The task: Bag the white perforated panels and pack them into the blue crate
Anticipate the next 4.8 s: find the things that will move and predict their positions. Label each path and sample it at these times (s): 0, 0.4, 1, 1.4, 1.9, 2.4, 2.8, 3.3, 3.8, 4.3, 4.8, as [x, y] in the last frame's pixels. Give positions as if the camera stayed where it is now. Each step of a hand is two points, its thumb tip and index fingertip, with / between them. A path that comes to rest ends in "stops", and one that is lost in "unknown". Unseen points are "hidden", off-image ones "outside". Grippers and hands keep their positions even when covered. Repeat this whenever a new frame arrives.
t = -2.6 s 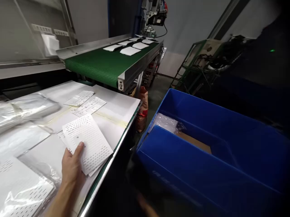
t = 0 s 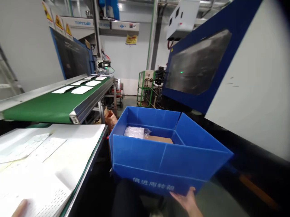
stack of white perforated panels: hidden [22, 200] [20, 200] [26, 186] [22, 189] [19, 196] [19, 195] [16, 197] outside outside outside

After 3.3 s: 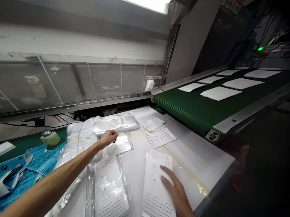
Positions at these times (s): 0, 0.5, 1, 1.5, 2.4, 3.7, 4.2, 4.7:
stack of white perforated panels: [158, 184] [149, 169] [155, 174] [148, 198] [160, 169] [148, 160] [137, 160] [111, 176]
clear plastic bag: [116, 145] [145, 170] [142, 167] [152, 159] [167, 155] [147, 165] [136, 159] [110, 175]
left hand: [119, 133]/[119, 137] [150, 146]/[147, 152] [143, 155]/[143, 146] [141, 149]/[147, 149] [151, 167]/[156, 162] [144, 149]/[144, 151] [126, 153]/[129, 158] [102, 160]/[99, 147]
right hand: [165, 174]/[161, 167] [145, 156]/[145, 149] [158, 161]/[154, 156] [166, 203]/[157, 189] [171, 179]/[174, 157] [150, 181]/[153, 168] [141, 179]/[143, 165] [116, 171]/[124, 158]

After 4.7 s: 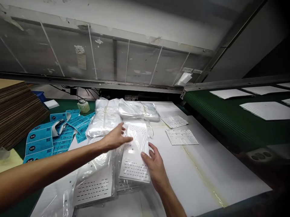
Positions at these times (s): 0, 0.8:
stack of white perforated panels: [135, 153] [130, 162]
clear plastic bag: [135, 152] [130, 161]
left hand: [134, 137]/[129, 125] [87, 148]/[82, 140]
right hand: [145, 150]/[149, 142] [133, 152]/[144, 145]

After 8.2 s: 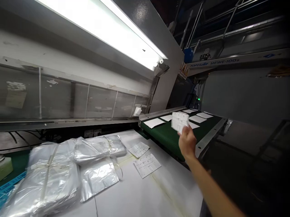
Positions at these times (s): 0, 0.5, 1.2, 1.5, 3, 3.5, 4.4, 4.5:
white perforated panel: [180, 122] [161, 153] outside [126, 207] [135, 205] [143, 213] stops
white perforated panel: [154, 122] [154, 122] [149, 156] [144, 215] [144, 201] [144, 213] [145, 211] [145, 211]
clear plastic bag: [99, 178] [99, 178] [99, 178] [99, 178] [99, 178] [99, 178] [103, 173] [103, 173]
right hand: [183, 131]/[182, 127] [150, 139]/[156, 134] [162, 138]/[163, 137] [137, 167]/[138, 171] [143, 202]/[153, 185] unknown

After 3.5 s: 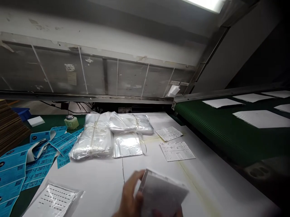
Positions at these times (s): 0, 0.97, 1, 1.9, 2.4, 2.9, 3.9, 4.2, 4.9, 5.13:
white perforated panel: [162, 197] [164, 193] [164, 192] [138, 164] [142, 157] [139, 164] [142, 159] [144, 157] [132, 171] [128, 178]
white perforated panel: [163, 198] [166, 193] [166, 192] [139, 164] [142, 157] [138, 164] [142, 159] [145, 157] [132, 171] [128, 178]
clear plastic bag: [128, 145] [130, 144] [130, 145] [127, 144] [129, 142] [131, 144] [130, 144] [121, 141] [126, 151] [122, 156]
left hand: [139, 179]/[145, 169] [136, 147]/[133, 147] [136, 145]/[133, 146] [134, 130]/[132, 134] [136, 131]/[133, 135] [137, 134]/[134, 137] [129, 139]/[131, 135] [124, 133]/[122, 133] [125, 135]/[125, 139] [125, 141]/[126, 142]

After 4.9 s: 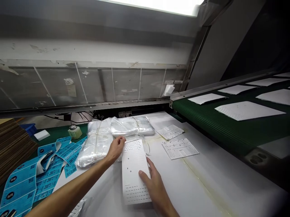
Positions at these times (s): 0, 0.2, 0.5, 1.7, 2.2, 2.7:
white perforated panel: [135, 172] [132, 179] [135, 179] [147, 209] [148, 216] [149, 196]
white perforated panel: [135, 172] [132, 179] [135, 179] [147, 209] [148, 216] [149, 196]
clear plastic bag: [128, 154] [125, 159] [124, 159] [132, 178] [137, 197] [147, 186]
left hand: [125, 138]/[127, 142] [126, 144]/[128, 145] [127, 144]/[129, 144] [137, 178]/[143, 172] [128, 187]/[134, 178] [138, 215]/[150, 204]
right hand: [141, 169]/[146, 158] [137, 172]/[137, 159] [140, 171]/[136, 160] [161, 210]/[157, 186] outside/[155, 191] [160, 200]/[167, 179]

